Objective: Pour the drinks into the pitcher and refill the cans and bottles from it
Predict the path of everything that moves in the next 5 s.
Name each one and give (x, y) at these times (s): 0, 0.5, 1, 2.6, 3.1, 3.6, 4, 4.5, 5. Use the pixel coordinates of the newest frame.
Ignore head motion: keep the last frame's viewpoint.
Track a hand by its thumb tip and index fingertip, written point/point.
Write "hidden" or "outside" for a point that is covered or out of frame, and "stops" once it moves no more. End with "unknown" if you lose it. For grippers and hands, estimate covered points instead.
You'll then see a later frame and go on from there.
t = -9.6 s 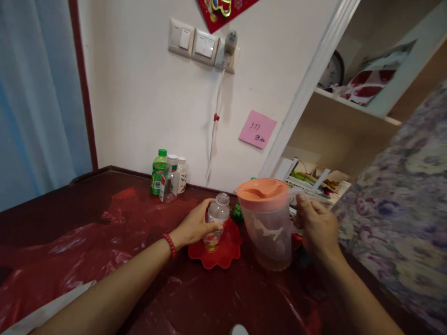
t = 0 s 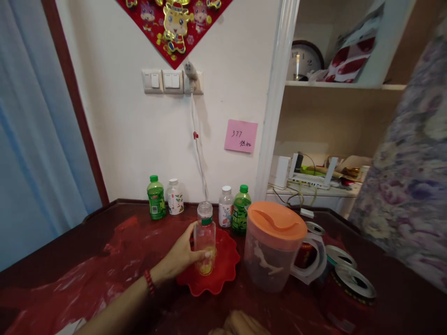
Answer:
translucent pitcher with orange lid: (272, 248) (272, 248) hidden hidden (250, 209) (250, 203) (248, 200) stops
left hand: (212, 251)/(208, 223) (207, 250)/(205, 224) (205, 253)/(204, 226) (205, 260)/(203, 232) stops

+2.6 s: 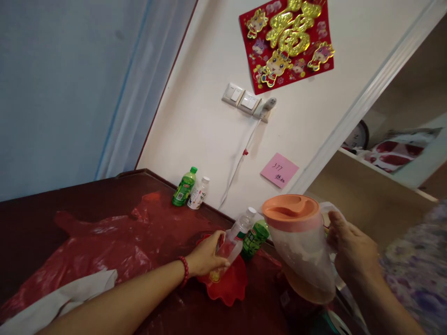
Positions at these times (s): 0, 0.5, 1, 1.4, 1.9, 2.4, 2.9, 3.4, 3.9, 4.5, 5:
translucent pitcher with orange lid: hidden (300, 243) (299, 238) (300, 235) (297, 233) stops

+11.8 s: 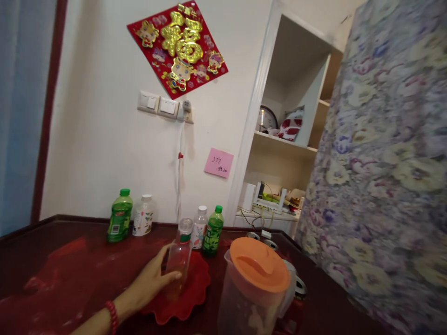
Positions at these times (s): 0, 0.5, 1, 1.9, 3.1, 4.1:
translucent white bottle cap: hidden hidden (204, 276) (184, 226) (184, 226) (185, 231)
left hand: (181, 269)/(180, 243) (182, 274)/(182, 245) (180, 280)/(181, 247) stops

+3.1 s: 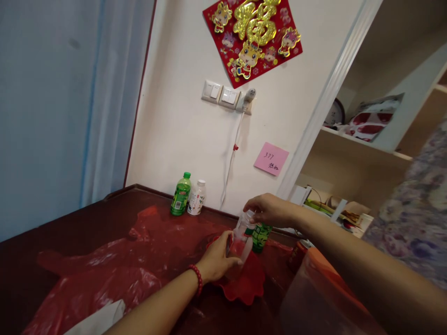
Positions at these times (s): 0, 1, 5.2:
clear bottle with green neck band: (239, 248) (240, 250) (264, 224)
translucent white bottle cap: (249, 215) (248, 220) (269, 199)
green tea bottle with green cap: (181, 195) (181, 195) (242, 301)
left hand: (241, 263)/(238, 235) (242, 263)/(239, 234) (209, 317)/(245, 275)
right hand: (252, 221)/(244, 214) (242, 214)/(253, 216) outside/(291, 302)

